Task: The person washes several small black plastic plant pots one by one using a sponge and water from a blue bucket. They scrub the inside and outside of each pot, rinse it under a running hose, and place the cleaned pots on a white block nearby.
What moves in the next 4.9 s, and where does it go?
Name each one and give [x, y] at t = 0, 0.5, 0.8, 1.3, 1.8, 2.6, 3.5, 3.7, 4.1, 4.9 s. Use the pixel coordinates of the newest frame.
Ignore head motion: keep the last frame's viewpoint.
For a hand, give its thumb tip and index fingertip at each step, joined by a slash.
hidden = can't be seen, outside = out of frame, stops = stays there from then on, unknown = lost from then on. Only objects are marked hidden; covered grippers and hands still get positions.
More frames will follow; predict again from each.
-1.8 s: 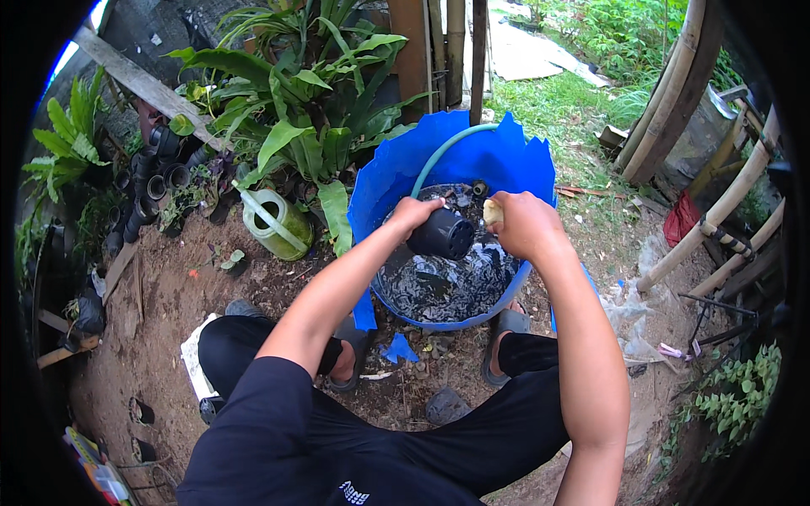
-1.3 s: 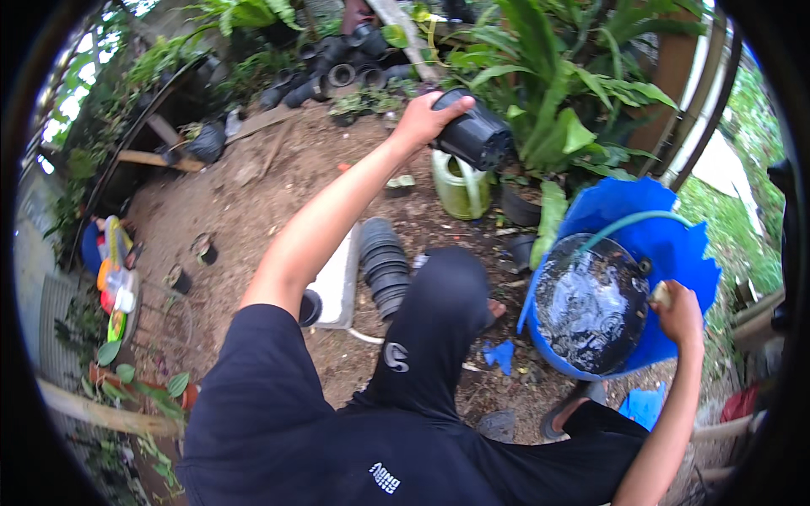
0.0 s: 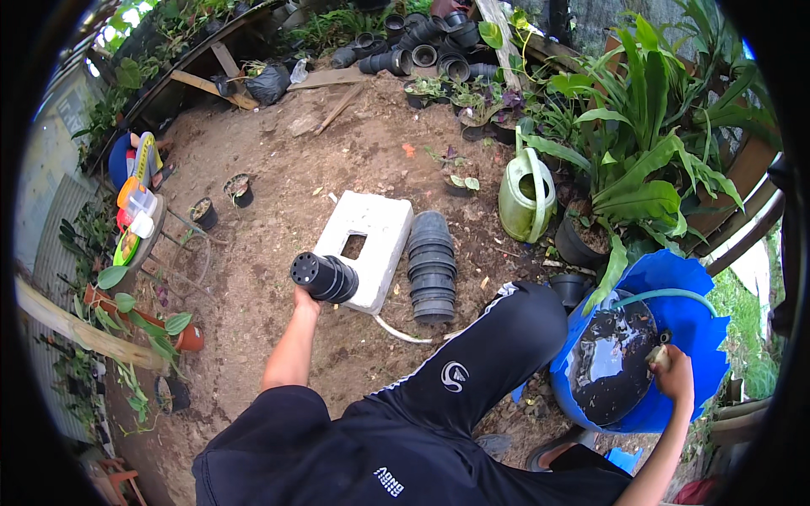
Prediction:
dusty grey plastic pot: [434, 311] [434, 311] [434, 311] [435, 312] [435, 312] [421, 322] [432, 298] [435, 299] [453, 297] [459, 286]
left hand: [297, 272]/[313, 268] [306, 274]/[319, 274] [306, 302]/[309, 304] [387, 336]/[380, 333] [431, 324]/[418, 309] [409, 305]/[405, 303] [409, 301]/[408, 298] [415, 300]/[420, 299] [429, 301]/[427, 288] [452, 311]/[437, 286]

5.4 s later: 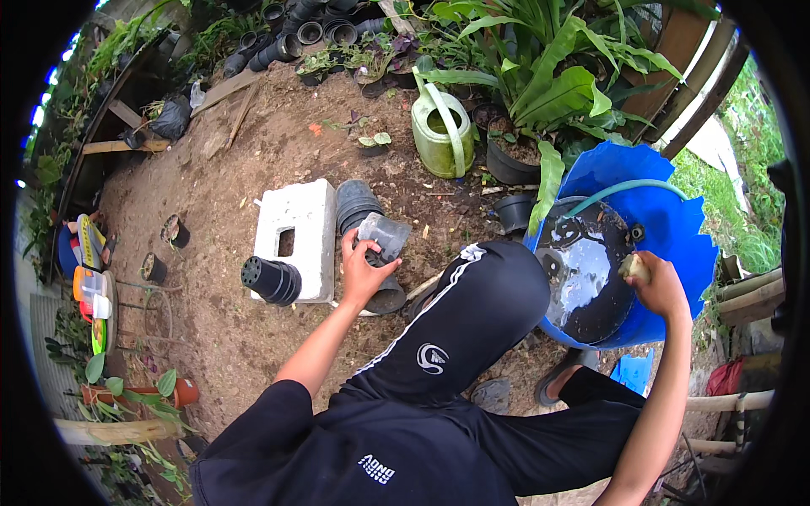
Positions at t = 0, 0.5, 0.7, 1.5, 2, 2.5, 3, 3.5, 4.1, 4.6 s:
dusty grey plastic pot: [382, 238] [404, 201] [395, 161] stops
dusty grey plastic pot: [386, 296] [386, 296] [386, 296] [385, 286] [379, 263] [397, 270] [457, 196] stops
dark grey plastic pot: hidden hidden hidden hidden hidden hidden hidden hidden [390, 266] [422, 199]
black plastic pot: hidden hidden hidden hidden hidden hidden hidden [378, 264] [378, 275] [377, 238]
left hand: [397, 262]/[374, 252] [403, 208]/[380, 197] [394, 269]/[376, 258] [366, 293]/[370, 293] [369, 280]/[372, 281] [378, 280]/[383, 285] [379, 241]/[368, 246] [364, 259]/[361, 256] [360, 259]/[355, 260] [357, 243]/[349, 245]

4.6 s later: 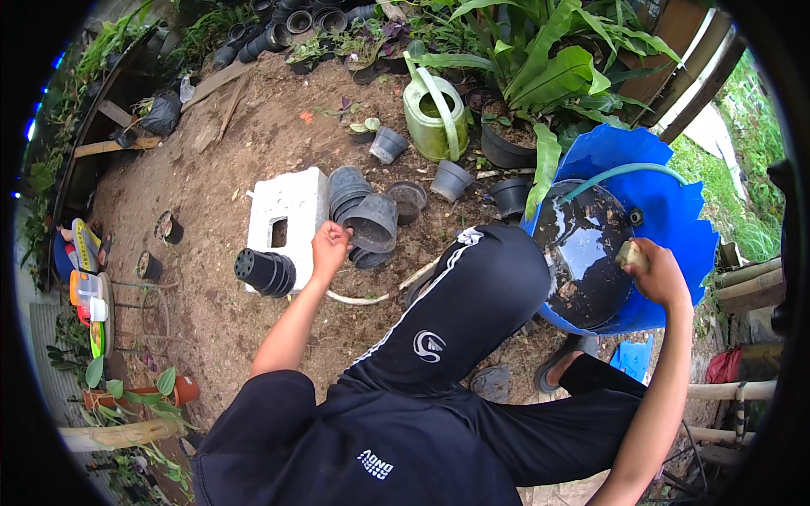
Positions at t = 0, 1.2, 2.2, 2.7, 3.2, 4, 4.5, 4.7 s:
yellow sponge: [630, 256] [660, 270] [655, 268] [651, 265] [636, 261] [595, 278] [578, 284] [585, 276]
black plastic pot: [371, 225] [603, 217] [553, 260] [578, 265] [559, 248] [555, 259] [580, 236] [597, 215]
left hand: [351, 231]/[343, 233] [593, 204]/[580, 184] [541, 263]/[534, 237] [559, 260]/[579, 258] [551, 254]/[539, 247] [540, 255]/[537, 254] [573, 248]/[563, 214] [574, 240]/[599, 206]
right hand: [630, 270]/[634, 243] [659, 286]/[664, 264] [656, 287]/[659, 270] [652, 286]/[656, 269] [640, 277]/[644, 262] [555, 299]/[564, 291] [580, 284]/[586, 283] [593, 267]/[587, 271]

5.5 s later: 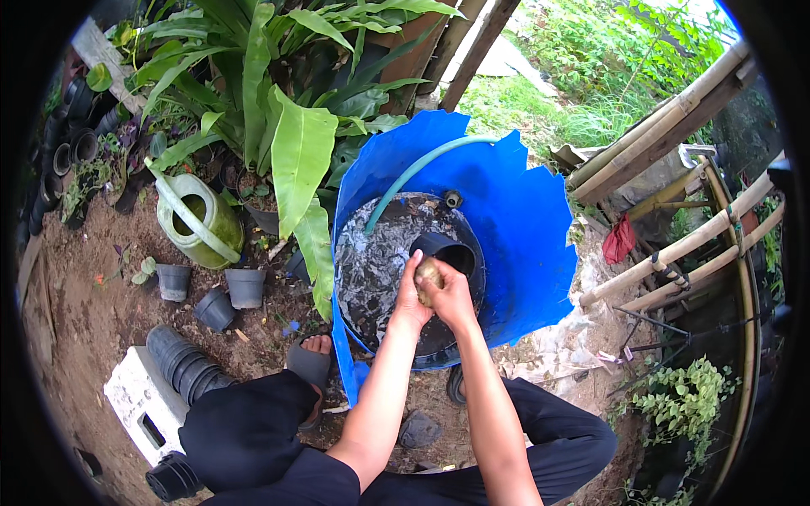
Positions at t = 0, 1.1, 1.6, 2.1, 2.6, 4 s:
yellow sponge: [428, 278] [425, 283] [430, 285] [435, 287] [433, 276] [455, 241]
black plastic pot: [444, 257] [444, 257] [383, 268] [392, 258] [411, 268] [433, 267]
left hand: [413, 251]/[430, 260] [416, 257]/[426, 262] [395, 258]/[359, 272] [397, 251]/[379, 258] [418, 260]/[393, 265] [450, 289]/[423, 252]
right hand: [421, 280]/[420, 268] [425, 280]/[418, 272] [419, 324]/[420, 308] [448, 270]/[441, 267] [439, 263]/[430, 257] [460, 243]/[457, 235]

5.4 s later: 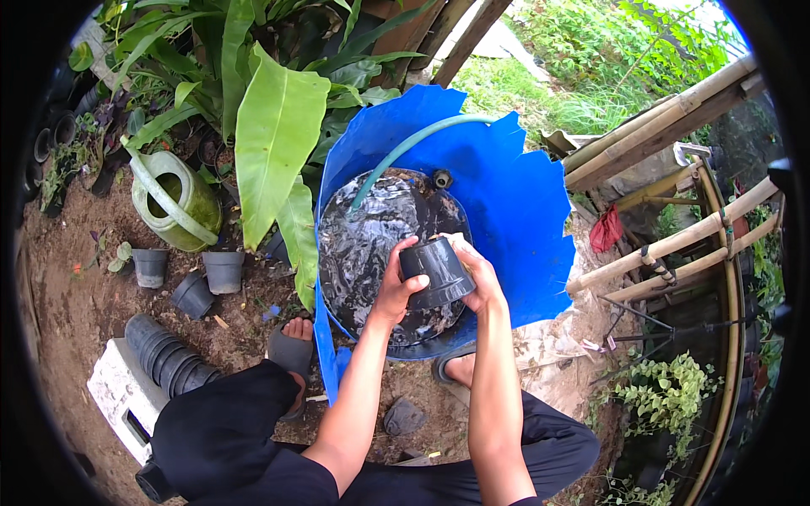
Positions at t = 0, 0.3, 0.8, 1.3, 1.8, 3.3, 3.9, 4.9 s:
yellow sponge: [445, 240] [474, 239] [448, 243] [454, 250] [458, 237] [464, 245] [473, 253] [440, 260]
black plastic pot: [435, 272] [442, 251] [424, 251] [427, 254] [435, 270] [433, 266] [441, 256] [396, 251]
left hand: [427, 274]/[416, 240] [425, 249]/[417, 235] [445, 266]/[414, 245] [445, 268]/[417, 246] [426, 264]/[429, 251] [432, 260]/[429, 244] [423, 250]/[423, 252] [408, 248]/[373, 237]
right hand: [456, 245]/[443, 236] [471, 237]/[467, 225] [451, 241]/[451, 229] [452, 251]/[454, 238] [456, 236]/[446, 227] [460, 246]/[457, 237] [470, 247]/[467, 234] [423, 253]/[423, 253]

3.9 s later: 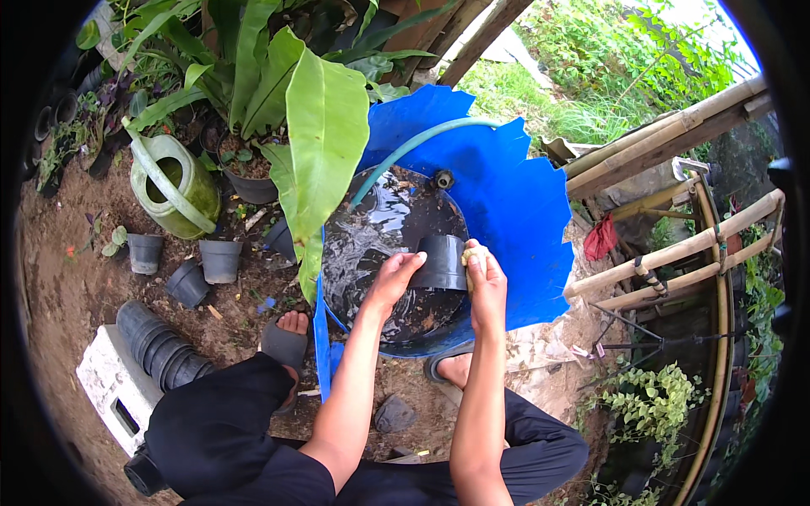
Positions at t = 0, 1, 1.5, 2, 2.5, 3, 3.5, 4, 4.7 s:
yellow sponge: [473, 261] [438, 264] [426, 266] [468, 257] [468, 259] [425, 275] [429, 267] [409, 285] [410, 291]
black plastic pot: [442, 262] [397, 254] [402, 248] [409, 246] [406, 244] [411, 249] [408, 252] [408, 247] [397, 246]
left hand: [424, 255]/[423, 256] [409, 252]/[374, 238] [377, 241]/[390, 236] [384, 242]/[401, 237] [388, 242]/[402, 238] [400, 252]/[412, 244] [396, 240]/[408, 238] [393, 236]/[401, 235] [401, 240]/[382, 243]
right hand: [471, 254]/[468, 241] [421, 256]/[420, 256] [421, 264]/[416, 266] [472, 253]/[468, 255] [471, 256]/[468, 253] [436, 259]/[438, 244] [434, 283]/[428, 261] [414, 289]/[411, 274] [410, 284]/[405, 276]

